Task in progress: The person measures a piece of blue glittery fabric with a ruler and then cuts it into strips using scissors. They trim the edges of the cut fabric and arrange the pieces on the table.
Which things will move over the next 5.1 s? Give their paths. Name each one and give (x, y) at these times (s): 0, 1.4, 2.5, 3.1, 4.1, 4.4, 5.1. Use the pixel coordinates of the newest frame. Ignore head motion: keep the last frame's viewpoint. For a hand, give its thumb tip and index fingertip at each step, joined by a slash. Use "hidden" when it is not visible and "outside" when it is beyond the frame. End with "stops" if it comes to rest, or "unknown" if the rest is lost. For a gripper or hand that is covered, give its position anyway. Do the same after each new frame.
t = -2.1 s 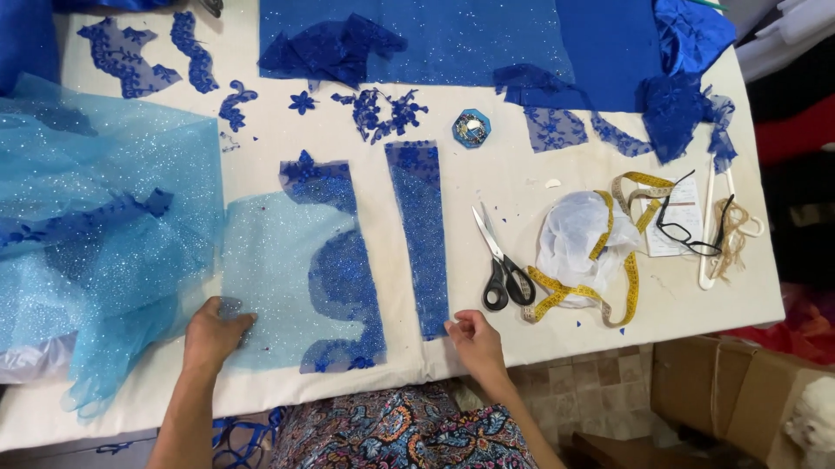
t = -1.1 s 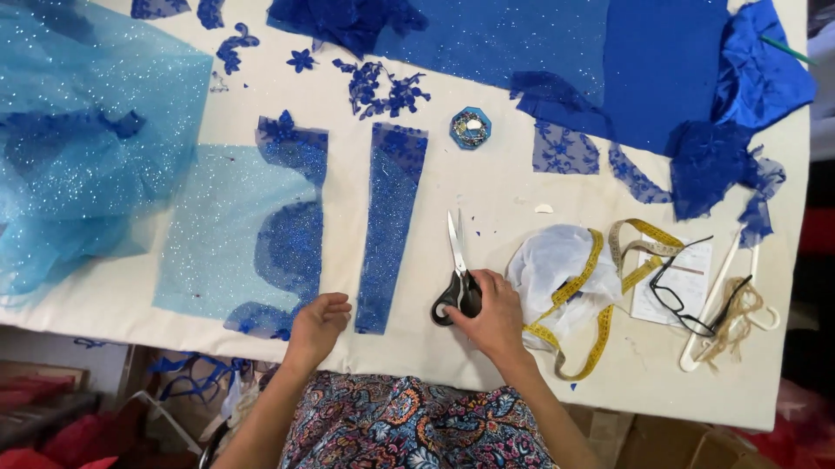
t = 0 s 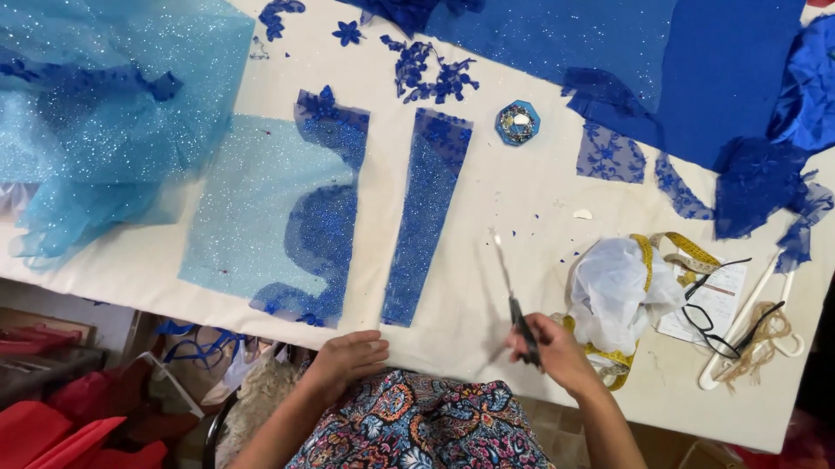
black-handled scissors: (515, 310) (440, 347) (428, 342) (435, 352) (504, 309) (521, 301) (533, 295)
left hand: (376, 347)/(380, 338) (383, 330)/(389, 328) (388, 332)/(391, 327) (378, 349)/(384, 344) (178, 394)/(186, 402) (220, 394)/(208, 405) (389, 329)/(391, 309)
right hand: (510, 342)/(513, 340) (448, 369)/(460, 369) (433, 364)/(450, 362) (449, 379)/(450, 373) (486, 338)/(503, 344) (515, 333)/(529, 330) (519, 329)/(547, 324)

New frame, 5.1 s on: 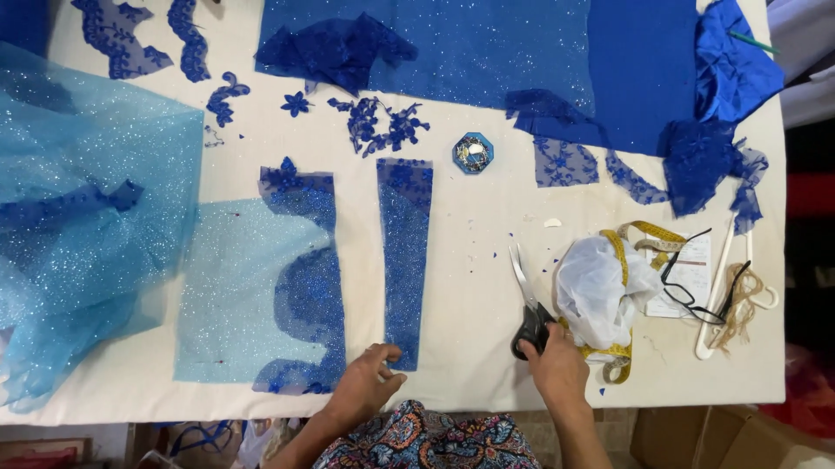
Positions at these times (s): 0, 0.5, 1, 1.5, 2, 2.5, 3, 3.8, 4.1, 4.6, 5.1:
black-handled scissors: (530, 306) (536, 299) (530, 297) (531, 306) (516, 289) (487, 246) (469, 218) (462, 218) (462, 219) (464, 223) (457, 214)
left hand: (403, 375)/(400, 354) (381, 248)/(365, 234) (395, 197)/(376, 196) (396, 195)/(386, 199) (413, 198)/(383, 204) (411, 208)/(373, 204) (392, 224)/(389, 219) (407, 213)/(404, 208) (411, 207)/(403, 206) (411, 203)/(375, 213) (394, 198)/(370, 205)
right hand: (525, 342)/(550, 330) (447, 276)/(453, 262) (534, 335)/(548, 321) (526, 352)/(547, 336) (510, 339)/(513, 327) (485, 290)/(494, 287) (469, 262)/(476, 265) (457, 266)/(477, 263) (456, 261)/(479, 261) (460, 260)/(473, 264) (454, 257)/(473, 254)

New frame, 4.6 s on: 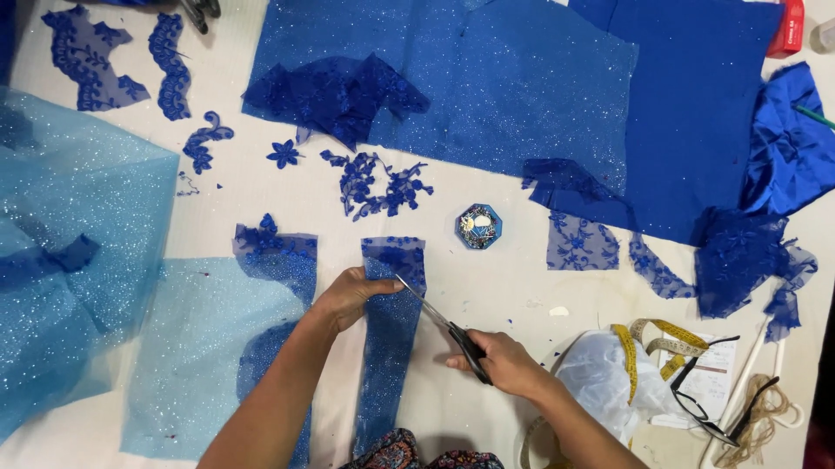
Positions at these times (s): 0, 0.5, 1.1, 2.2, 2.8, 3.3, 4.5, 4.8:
black-handled scissors: (454, 331) (448, 322) (445, 316) (440, 310) (439, 307) (435, 298) (439, 287) (441, 287)
left hand: (401, 284)/(364, 274) (383, 271)/(355, 279) (382, 271)/(382, 264) (381, 271)/(387, 263) (382, 271)/(373, 272) (383, 272)/(381, 271) (383, 272)/(375, 273) (385, 274)/(376, 276)
right hand: (446, 361)/(463, 360) (440, 358)/(463, 351) (437, 348)/(463, 344) (428, 346)/(459, 335) (437, 338)/(462, 335) (435, 329)/(455, 325) (446, 322)/(468, 313) (446, 323)/(469, 312)

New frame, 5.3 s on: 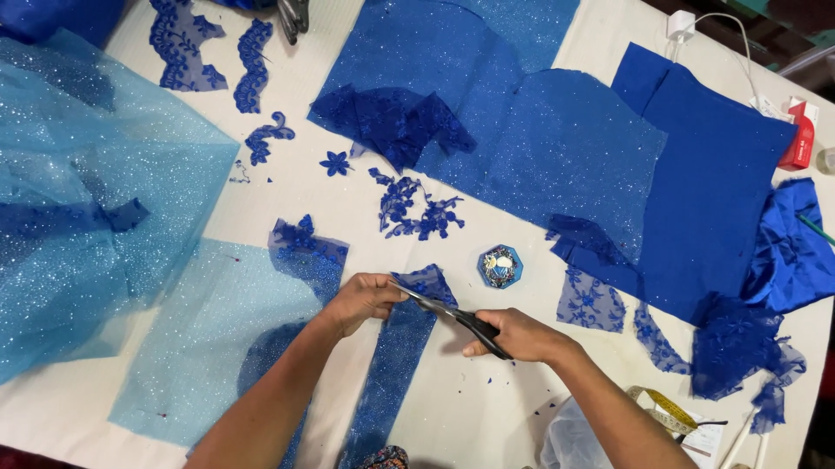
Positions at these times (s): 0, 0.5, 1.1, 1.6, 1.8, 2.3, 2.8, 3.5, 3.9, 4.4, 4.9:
black-handled scissors: (461, 317) (456, 320) (510, 404) (507, 395) (504, 399) (502, 412) stops
dark blue lace offcut: (425, 281) (426, 283) (435, 290) (458, 266) (394, 242) (191, 266) stops
left hand: (409, 297)/(402, 296) (410, 295)/(403, 294) (438, 284)/(416, 265) (458, 279)/(445, 271) (373, 250)/(364, 251) (272, 409)/(266, 378) (335, 452)/(339, 421) (341, 463)/(352, 438) (347, 459)/(352, 443) outside/(384, 452) (375, 456)/(381, 446)
right hand: (460, 354)/(486, 345) (453, 361)/(474, 351) (496, 436)/(506, 423) (484, 418)/(509, 429) (479, 418)/(506, 427) (465, 431)/(477, 423) outside/(359, 466) outside/(360, 462) outside outside/(394, 466) (398, 446)/(401, 443)

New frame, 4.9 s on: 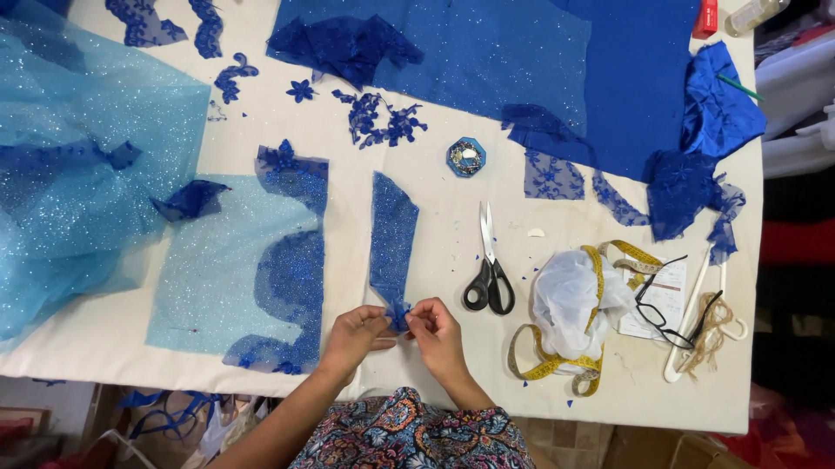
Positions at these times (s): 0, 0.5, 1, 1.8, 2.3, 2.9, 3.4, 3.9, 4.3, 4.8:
tapered blue glitter fabric strip: (391, 248) (392, 249) (396, 243) (412, 216) (411, 198) (449, 222) (408, 247) (407, 248) (401, 244) (406, 240)
left hand: (390, 322)/(394, 317) (392, 310)/(405, 313) (407, 308)/(419, 273) (446, 250)/(448, 247) unknown
right hand: (408, 317)/(411, 313) (411, 311)/(408, 306) (434, 307)/(443, 303) (455, 234)/(457, 230) (448, 215)/(454, 216) (478, 184)/(480, 180) (449, 192)/(453, 189) (490, 178)/(493, 175) (415, 239)/(418, 232) (458, 190)/(457, 188)

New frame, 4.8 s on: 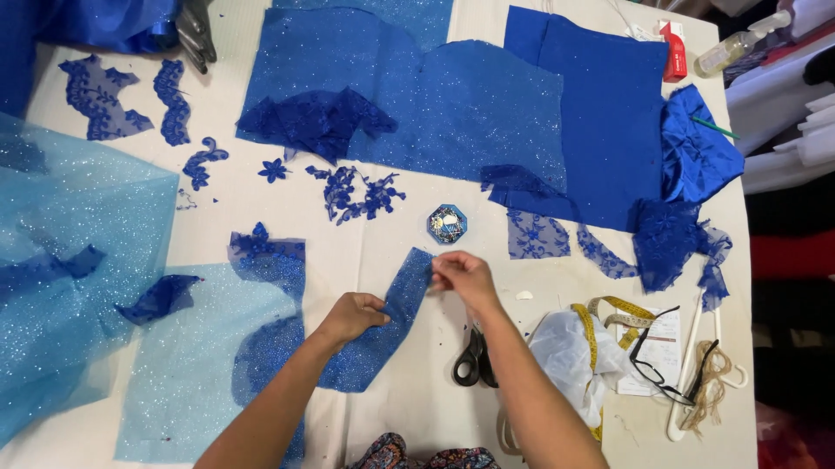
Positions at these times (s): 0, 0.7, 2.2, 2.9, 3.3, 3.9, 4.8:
tapered blue glitter fabric strip: (385, 323) (385, 322) (380, 330) (375, 333) (376, 332) (420, 368) (428, 385)
left hand: (387, 322)/(385, 310) (336, 374)/(339, 361) (328, 394)/(324, 387) (324, 402)/(312, 383) (331, 393)/(324, 384) (413, 288)/(413, 284) (399, 337)/(404, 331)
right hand: (435, 268)/(434, 264) (381, 362)/(377, 351) (485, 290)/(495, 276) (464, 301)/(469, 285) (434, 284)/(442, 280) (442, 452)/(450, 434) (423, 338)/(413, 334)

